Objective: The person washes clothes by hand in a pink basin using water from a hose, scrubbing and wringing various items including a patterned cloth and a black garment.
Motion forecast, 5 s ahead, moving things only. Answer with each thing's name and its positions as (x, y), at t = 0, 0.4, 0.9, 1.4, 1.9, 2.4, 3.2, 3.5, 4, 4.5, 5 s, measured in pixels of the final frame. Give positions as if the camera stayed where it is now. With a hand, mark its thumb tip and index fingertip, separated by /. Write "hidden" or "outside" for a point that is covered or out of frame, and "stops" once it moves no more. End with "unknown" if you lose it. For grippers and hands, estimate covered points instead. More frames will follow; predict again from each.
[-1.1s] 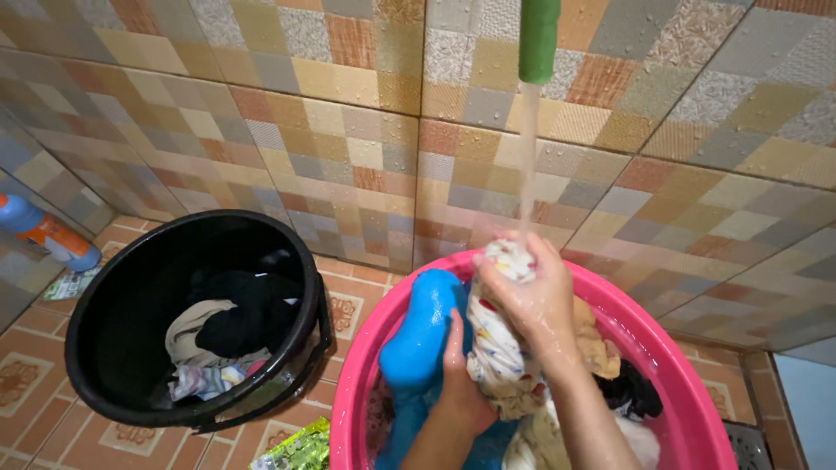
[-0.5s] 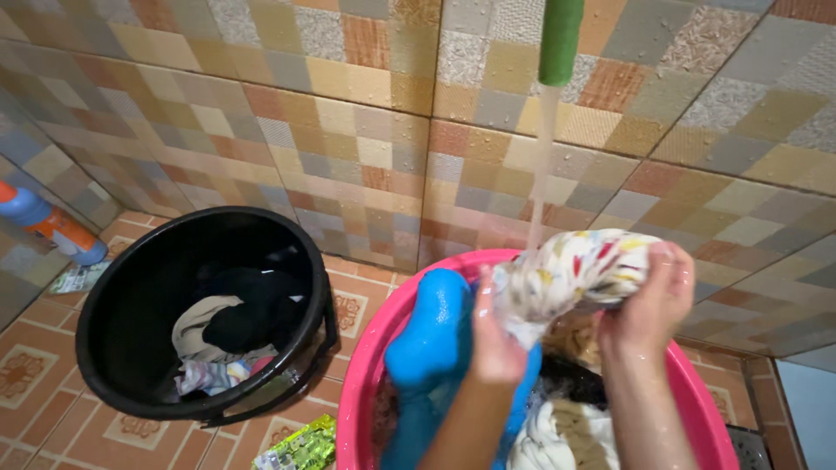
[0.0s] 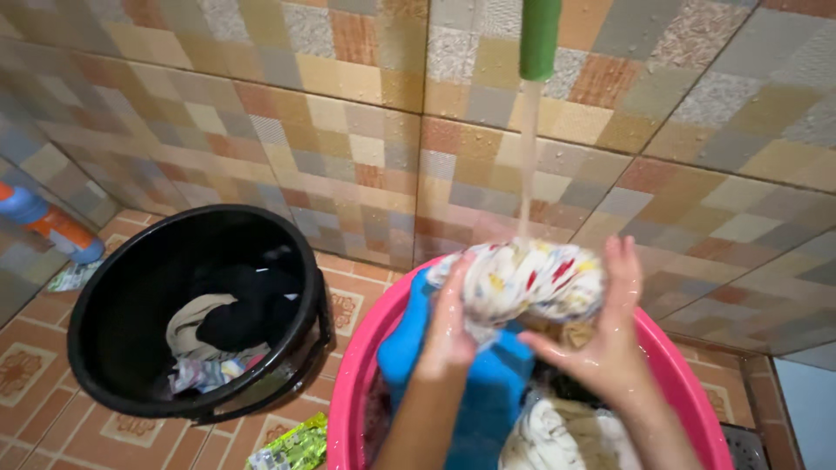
white cloth with colorful pattern: (525, 283) (515, 323) (525, 320) (532, 268) (518, 240) (559, 274) (508, 281) (506, 270) (506, 267) (513, 298) (465, 329)
left hand: (466, 255)/(494, 248) (482, 282)/(480, 270) (496, 279)/(506, 265) (459, 219)/(482, 214) (563, 283)/(515, 232) (475, 263)/(477, 262) (409, 265)/(446, 245) (483, 267)/(472, 244) (493, 248)/(508, 235) (509, 304)/(519, 274) (445, 298)/(482, 297)
right hand: (534, 326)/(610, 243) (518, 365)/(518, 333) (531, 382)/(514, 345) (535, 312)/(546, 261) (562, 282)/(548, 240) (615, 245)/(586, 229) (591, 252)/(566, 248) (599, 246)/(556, 240) (505, 349)/(561, 239) (544, 360)/(513, 336) (588, 257)/(541, 237)

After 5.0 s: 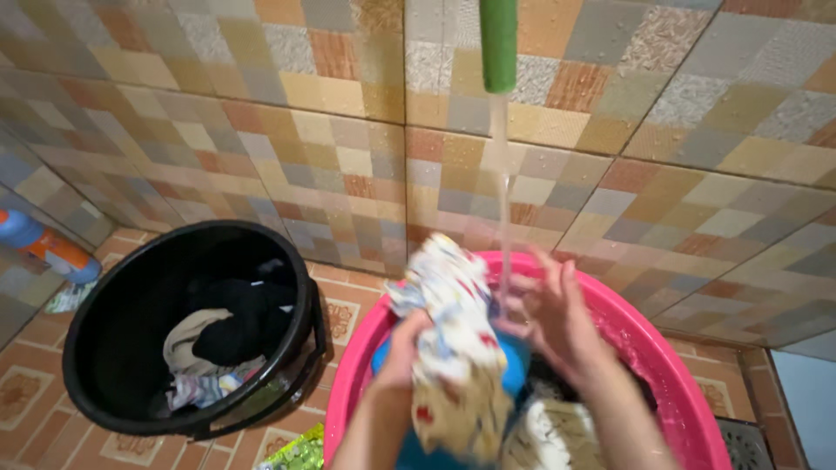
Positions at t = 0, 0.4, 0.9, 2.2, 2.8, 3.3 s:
white cloth with colorful pattern: (451, 339) (529, 387) (589, 302) (587, 412) (473, 292) (455, 308)
left hand: (430, 310)/(466, 307) (529, 363)/(543, 355) (482, 302)/(535, 314) (587, 414)/(602, 396) (423, 284)/(427, 276) (415, 296)/(435, 287)
right hand: (561, 264)/(518, 246) (515, 304)/(518, 306) (672, 256)/(686, 258) (605, 406)/(603, 383) (499, 260)/(517, 235) (461, 270)/(482, 240)

